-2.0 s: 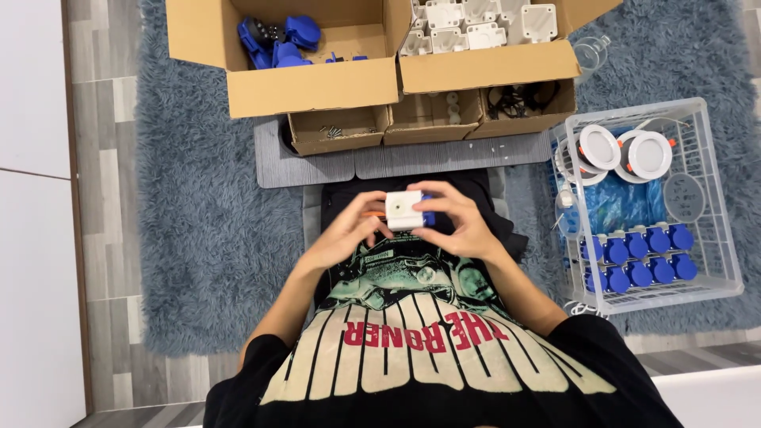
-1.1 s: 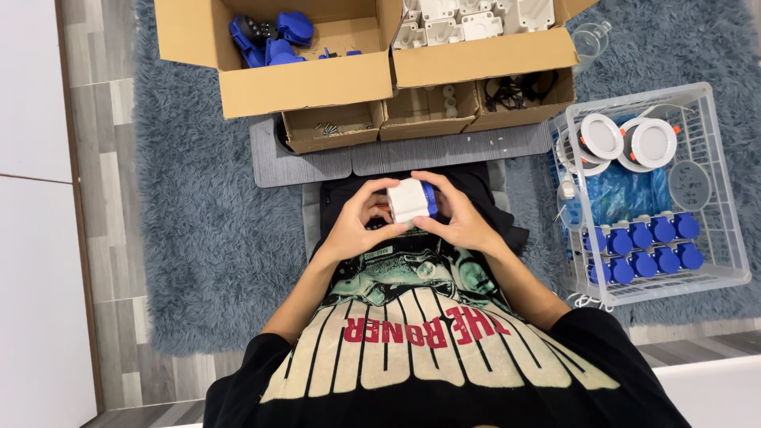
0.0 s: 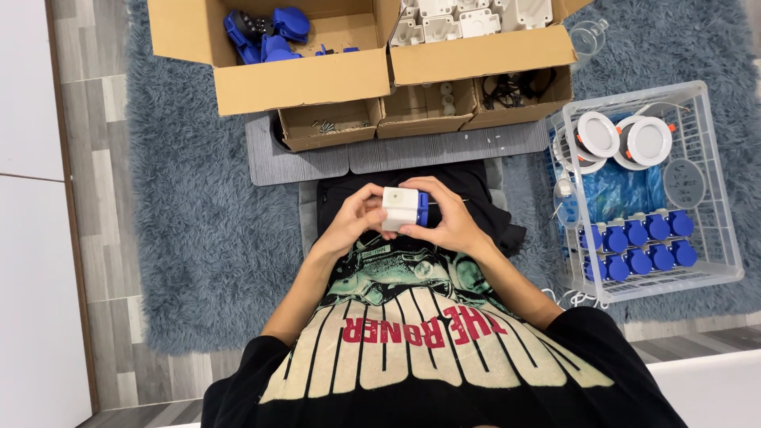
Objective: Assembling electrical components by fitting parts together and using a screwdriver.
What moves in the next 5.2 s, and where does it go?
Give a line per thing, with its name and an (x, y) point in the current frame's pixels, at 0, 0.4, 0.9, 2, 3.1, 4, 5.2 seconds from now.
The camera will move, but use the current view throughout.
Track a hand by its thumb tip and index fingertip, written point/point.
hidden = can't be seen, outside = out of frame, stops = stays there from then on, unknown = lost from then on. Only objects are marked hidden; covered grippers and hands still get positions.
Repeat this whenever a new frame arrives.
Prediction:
white and blue assembled socket: (404, 208) (404, 211) (416, 209) (625, 203) (585, 209) (588, 239) (588, 239)
left hand: (386, 211)/(392, 197) (393, 212)/(398, 194) (385, 206)/(405, 197) (416, 240)/(424, 218) (420, 238)/(427, 220) (422, 237)/(428, 221) (417, 250)/(427, 231)
right hand: (400, 229)/(405, 187) (398, 230)/(402, 194) (405, 229)/(409, 186) (598, 206)/(616, 209) (549, 212)/(556, 208) (574, 248)/(571, 239) (581, 262)/(590, 245)

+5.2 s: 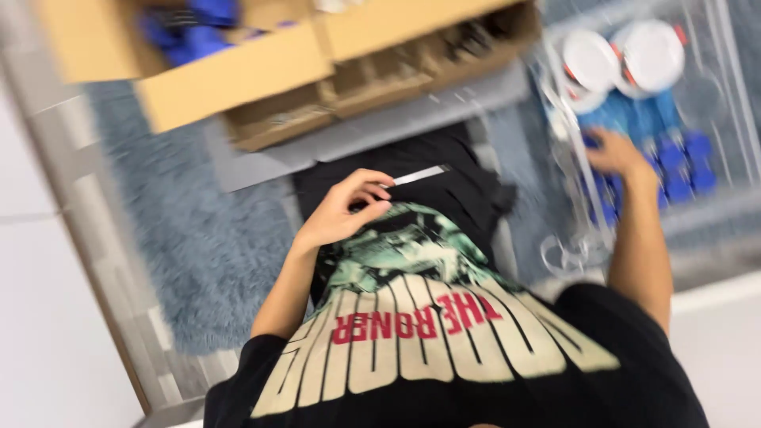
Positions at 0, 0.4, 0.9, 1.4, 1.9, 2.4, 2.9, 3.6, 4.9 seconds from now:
blue socket cap with black terminal block: (214, 10) (214, 10) (181, 8) outside outside (242, 121) (296, 155) (292, 145) (299, 128)
left hand: (384, 208)/(388, 185) (258, 124)/(251, 95) (196, 37)/outside (150, 19)/outside outside (174, 135)/(203, 99) (279, 184)/(275, 151) (300, 172)/(277, 127) (317, 146)/(288, 158)
right hand: (578, 154)/(587, 132) (565, 146)/(572, 128) (504, 121)/(508, 102) (397, 36)/(401, 10) outside (394, 7)/outside (403, 0)/outside (422, 3)/outside (345, 151)/(338, 148)

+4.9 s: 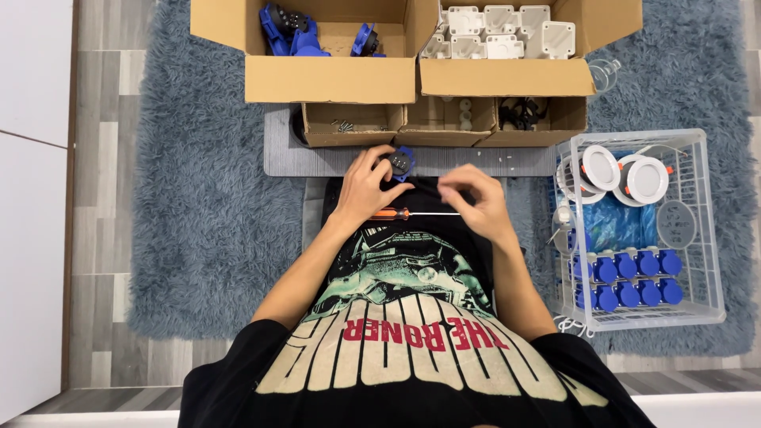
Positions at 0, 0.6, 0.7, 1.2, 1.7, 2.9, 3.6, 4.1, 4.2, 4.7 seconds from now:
black rubber gasket ring: hidden (426, 338) (424, 337) (419, 250) (416, 188) (438, 179) (426, 197) (421, 192) (420, 189) (407, 129)
left hand: (407, 182)/(385, 180) (397, 182)/(384, 171) (396, 181)/(385, 169) (402, 181)/(405, 154) (403, 187)/(402, 163) (451, 288)/(462, 285) (411, 194)/(418, 192) (405, 193)/(409, 194) (405, 192)/(408, 193) (395, 144)/(398, 145)
right hand: (442, 192)/(440, 187) (444, 343)/(447, 343) (442, 342)/(444, 343) (425, 250)/(415, 251) (431, 193)/(432, 175) (452, 189)/(450, 176) (436, 189)/(435, 182) (430, 194)/(434, 190) (430, 192)/(433, 189) (421, 141)/(420, 140)

